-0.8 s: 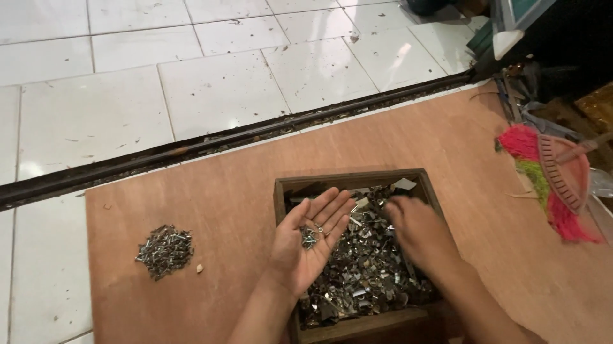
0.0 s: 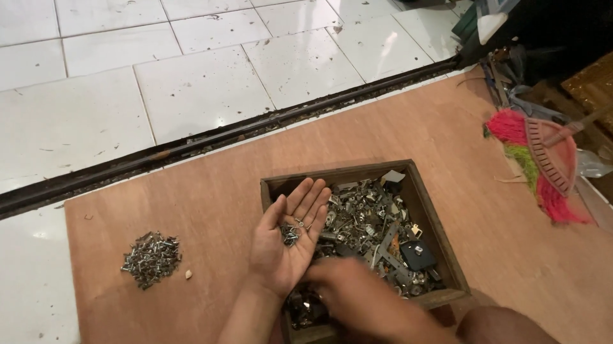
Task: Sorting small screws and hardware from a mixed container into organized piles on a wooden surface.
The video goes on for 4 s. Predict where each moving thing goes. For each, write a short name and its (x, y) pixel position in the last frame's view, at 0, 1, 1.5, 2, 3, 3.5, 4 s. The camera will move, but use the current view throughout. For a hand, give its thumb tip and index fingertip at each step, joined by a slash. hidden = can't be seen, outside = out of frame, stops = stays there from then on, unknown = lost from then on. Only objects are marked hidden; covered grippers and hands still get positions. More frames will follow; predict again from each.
left hand: (285, 196)/(311, 182) (284, 198)/(289, 224) (284, 199)/(291, 224) (283, 198)/(293, 216) stops
right hand: (326, 290)/(296, 283) (368, 243)/(367, 254) (354, 229)/(354, 219) (368, 205)/(371, 203) (365, 204)/(355, 215) (343, 256)/(329, 258) (337, 237)/(346, 241)

